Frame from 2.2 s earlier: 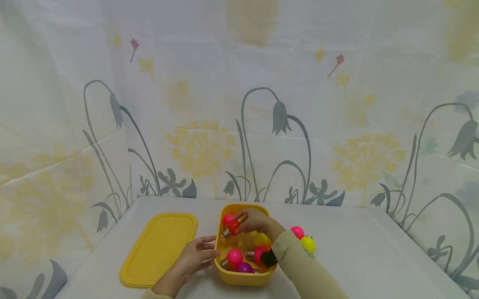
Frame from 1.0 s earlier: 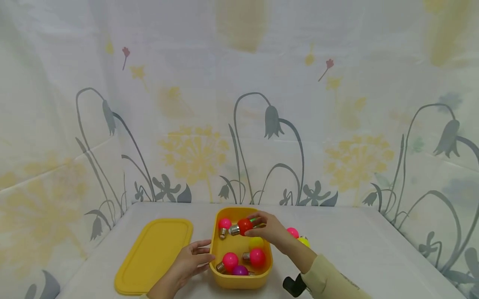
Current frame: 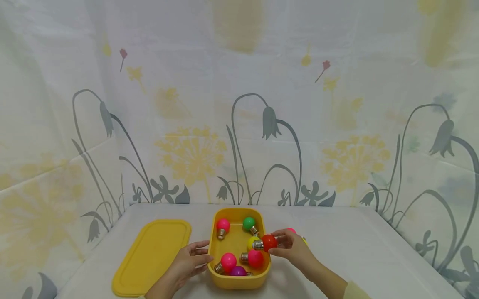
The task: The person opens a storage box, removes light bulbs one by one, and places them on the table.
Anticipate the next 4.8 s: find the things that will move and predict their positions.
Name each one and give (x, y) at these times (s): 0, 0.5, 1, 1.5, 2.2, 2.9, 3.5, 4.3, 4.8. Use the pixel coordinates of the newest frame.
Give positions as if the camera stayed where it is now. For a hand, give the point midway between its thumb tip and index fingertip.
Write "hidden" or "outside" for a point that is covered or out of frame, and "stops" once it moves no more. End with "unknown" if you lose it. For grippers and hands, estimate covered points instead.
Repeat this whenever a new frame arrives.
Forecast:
red light bulb: (267, 243) (279, 247) (291, 246) (301, 244) (316, 239) (323, 239) (316, 244) stops
right hand: (271, 241) (282, 245) (294, 244) (304, 243) (319, 237) (326, 237) (320, 241) (325, 238) (325, 231)

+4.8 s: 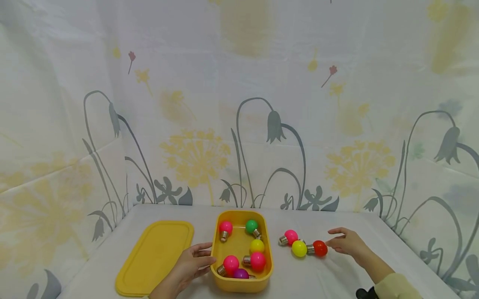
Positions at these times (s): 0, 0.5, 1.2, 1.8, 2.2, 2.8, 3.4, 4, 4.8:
right hand: (328, 236) (321, 231) (302, 225) (283, 218) (269, 213) (244, 211) (230, 217) (231, 227) (230, 229)

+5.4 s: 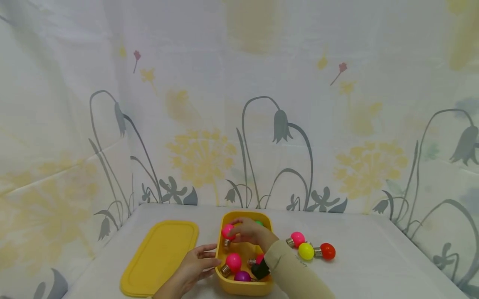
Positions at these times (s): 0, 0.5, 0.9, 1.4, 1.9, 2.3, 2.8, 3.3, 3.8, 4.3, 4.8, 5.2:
pink light bulb: (228, 233) (231, 231) (239, 237) (257, 245) (273, 250) (288, 254) (295, 258) (289, 254) (285, 253) stops
right hand: (231, 229) (234, 226) (243, 231) (261, 241) (277, 246) (292, 250) (300, 256) (293, 254) (292, 256) (293, 249) (279, 235) (264, 230)

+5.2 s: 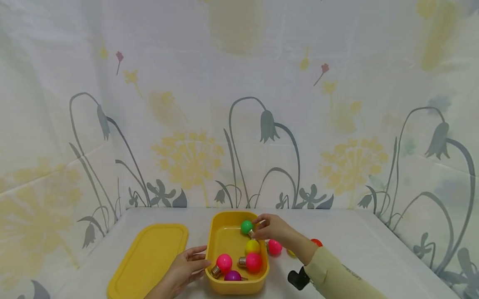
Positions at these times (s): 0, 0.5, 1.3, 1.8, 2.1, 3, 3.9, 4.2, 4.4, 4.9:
pink light bulb: (223, 264) (223, 264) (223, 264) (222, 265) (222, 265) (228, 255) (246, 244) (252, 245) (259, 243) (274, 242)
right hand: (254, 229) (240, 227) (223, 248) (225, 261) (225, 261) (231, 250) (250, 240) (256, 241) (262, 239) (279, 239)

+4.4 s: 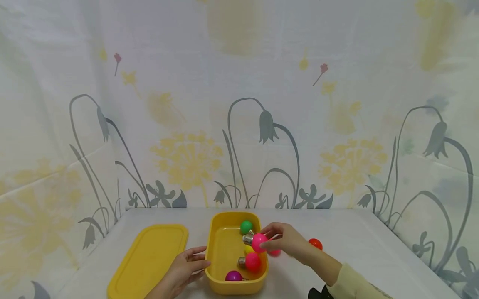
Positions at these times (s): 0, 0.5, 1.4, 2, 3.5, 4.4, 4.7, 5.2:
pink light bulb: (258, 243) (273, 242) (291, 255) (292, 261) (287, 261) stops
right hand: (261, 239) (278, 239) (294, 251) (295, 256) (292, 232) (271, 221) (262, 218) (247, 217)

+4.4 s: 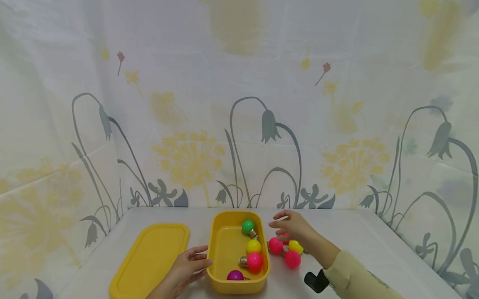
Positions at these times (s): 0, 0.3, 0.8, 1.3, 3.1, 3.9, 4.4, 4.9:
purple light bulb: (236, 276) (236, 276) (236, 276) (236, 276) (235, 276) (237, 266) (242, 258) (250, 249)
right hand: (273, 221) (264, 217) (249, 216) (236, 221) (237, 274) (238, 261) (245, 253) (252, 246)

